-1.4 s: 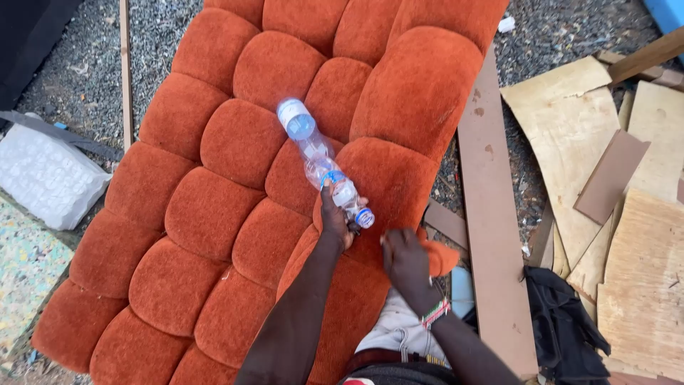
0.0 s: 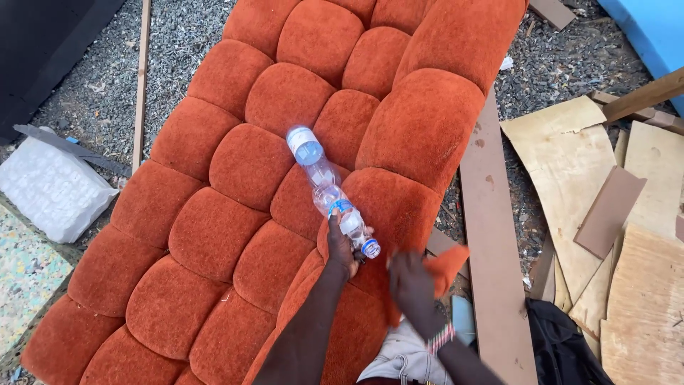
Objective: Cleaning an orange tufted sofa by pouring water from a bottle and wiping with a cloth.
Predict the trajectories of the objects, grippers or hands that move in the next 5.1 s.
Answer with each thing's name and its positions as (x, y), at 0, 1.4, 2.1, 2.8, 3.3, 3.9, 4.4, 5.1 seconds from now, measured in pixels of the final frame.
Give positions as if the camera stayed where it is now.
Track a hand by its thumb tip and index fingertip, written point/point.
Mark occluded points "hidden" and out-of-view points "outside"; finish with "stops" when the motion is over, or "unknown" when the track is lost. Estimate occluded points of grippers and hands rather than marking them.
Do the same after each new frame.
clear uncapped plastic water bottle: (343, 217) (365, 197) stops
orange cloth: (440, 267) (472, 212) (478, 181) (455, 208) (465, 196) (458, 199) (463, 196) (469, 196)
left hand: (337, 210)/(358, 216) (360, 187)/(384, 204) stops
right hand: (390, 263)/(393, 261) (425, 190)/(426, 195) (430, 154)/(434, 153) (449, 167)/(450, 170) (436, 163)/(434, 159) (441, 163)/(442, 165) (434, 159)/(434, 157) (438, 176)/(435, 176)

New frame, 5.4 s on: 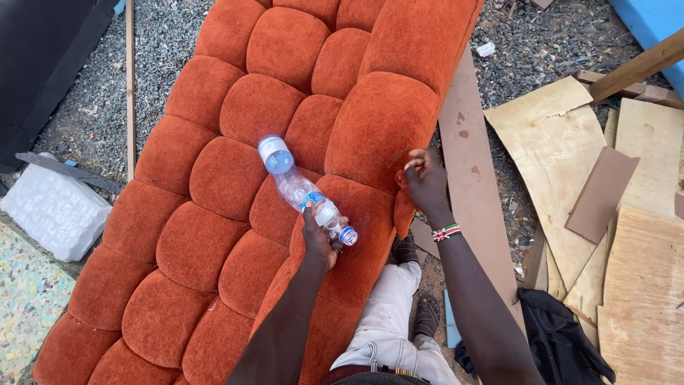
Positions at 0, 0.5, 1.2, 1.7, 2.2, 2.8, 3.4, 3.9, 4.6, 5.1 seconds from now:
clear uncapped plastic water bottle: (315, 205) (316, 205) (305, 233) (305, 238) (302, 238) (306, 235) stops
orange cloth: (406, 203) (424, 209) (416, 243) (406, 248) (392, 266) (390, 284) (384, 296) (377, 301) (387, 285) (368, 310)
left hand: (311, 199)/(335, 211) (311, 200)/(333, 212) (297, 223)/(323, 237) (296, 228)/(320, 238) (295, 232)/(318, 242) (300, 230)/(319, 238) (297, 230)/(317, 239) (299, 228)/(320, 239) stops
right hand: (409, 166)/(408, 155) (392, 172)/(392, 160) (365, 214)/(367, 206) (354, 225)/(356, 223) (361, 228)/(362, 224) (344, 290)/(347, 284) (353, 266)/(354, 260) (347, 273)/(348, 270) (349, 274)/(355, 269) (349, 278)/(346, 274)

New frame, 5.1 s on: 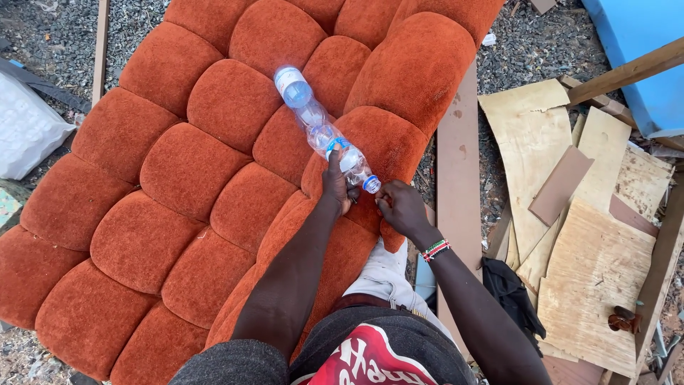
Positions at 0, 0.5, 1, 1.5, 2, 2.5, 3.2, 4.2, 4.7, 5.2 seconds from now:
orange cloth: (395, 231) (384, 239) (387, 250) (392, 246) (410, 220) (399, 228) (424, 206) (418, 201) (397, 214) (385, 228)
right hand: (379, 200)/(378, 197) (370, 214)/(363, 207) (371, 223)/(363, 202) (375, 217)/(367, 212) (378, 196)/(376, 193) (378, 201)/(377, 202) (379, 193)/(380, 194) (377, 194)/(380, 193) (411, 173)/(408, 177) (380, 198)/(381, 197)

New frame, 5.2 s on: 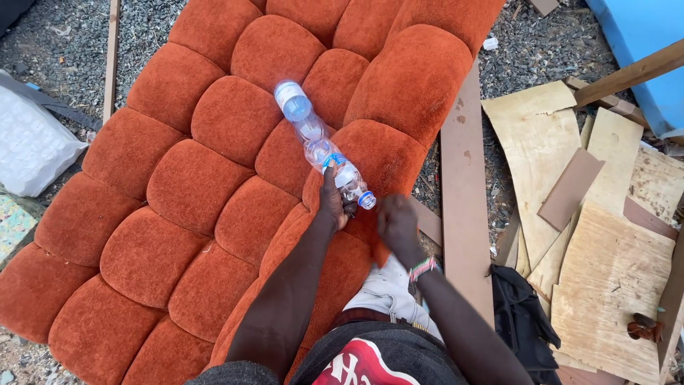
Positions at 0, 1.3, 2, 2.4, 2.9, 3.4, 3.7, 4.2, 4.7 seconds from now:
orange cloth: (386, 242) (407, 220) (401, 219) (427, 207) (392, 222) (395, 208) (388, 241) (408, 240) (420, 220)
right hand: (380, 211)/(381, 210) (382, 168)/(380, 170) (377, 186)/(378, 186) (370, 188)/(375, 188) (388, 178)/(386, 177) (394, 162)/(394, 158) (374, 211)/(369, 213) (369, 223)/(366, 221) (379, 197)/(379, 196)

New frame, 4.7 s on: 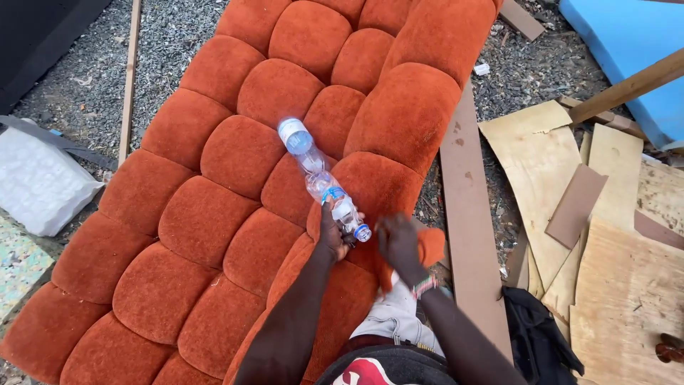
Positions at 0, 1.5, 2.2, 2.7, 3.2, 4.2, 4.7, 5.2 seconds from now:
orange cloth: (420, 249) (409, 222) (424, 219) (407, 233) (415, 245) (407, 234) (399, 259) (443, 237)
right hand: (378, 227)/(378, 227) (384, 189)/(386, 191) (386, 201)/(391, 204) (394, 194)/(394, 193) (367, 253)/(374, 249) (402, 181)/(402, 193) (384, 217)/(384, 223) (385, 235)/(387, 225)

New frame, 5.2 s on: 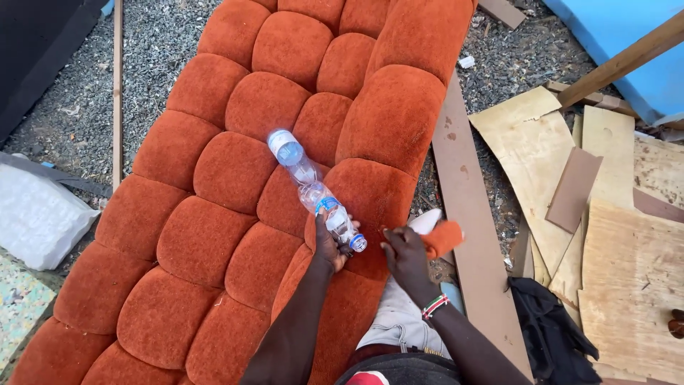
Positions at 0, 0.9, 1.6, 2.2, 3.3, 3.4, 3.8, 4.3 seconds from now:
clear uncapped plastic water bottle: (332, 214) (330, 215) (334, 221) (332, 214) (330, 213) (325, 216) (264, 268) (260, 281)
orange cloth: (438, 237) (435, 207) (384, 147) (430, 205) (447, 227) (421, 230) (390, 213) (364, 245)
left hand: (323, 209)/(351, 216) (320, 209)/(348, 217) (321, 215)/(351, 222) (323, 209)/(352, 216) (321, 207)/(351, 216) (314, 209)/(345, 219) (248, 264)/(287, 265) (244, 278)/(282, 277)
right hand: (380, 241)/(381, 230) (394, 162)/(395, 167) (323, 155)/(326, 163) (411, 179)/(395, 166) (422, 184)/(416, 175) (398, 190)/(394, 178) (368, 181)/(371, 174) (301, 251)/(309, 251)

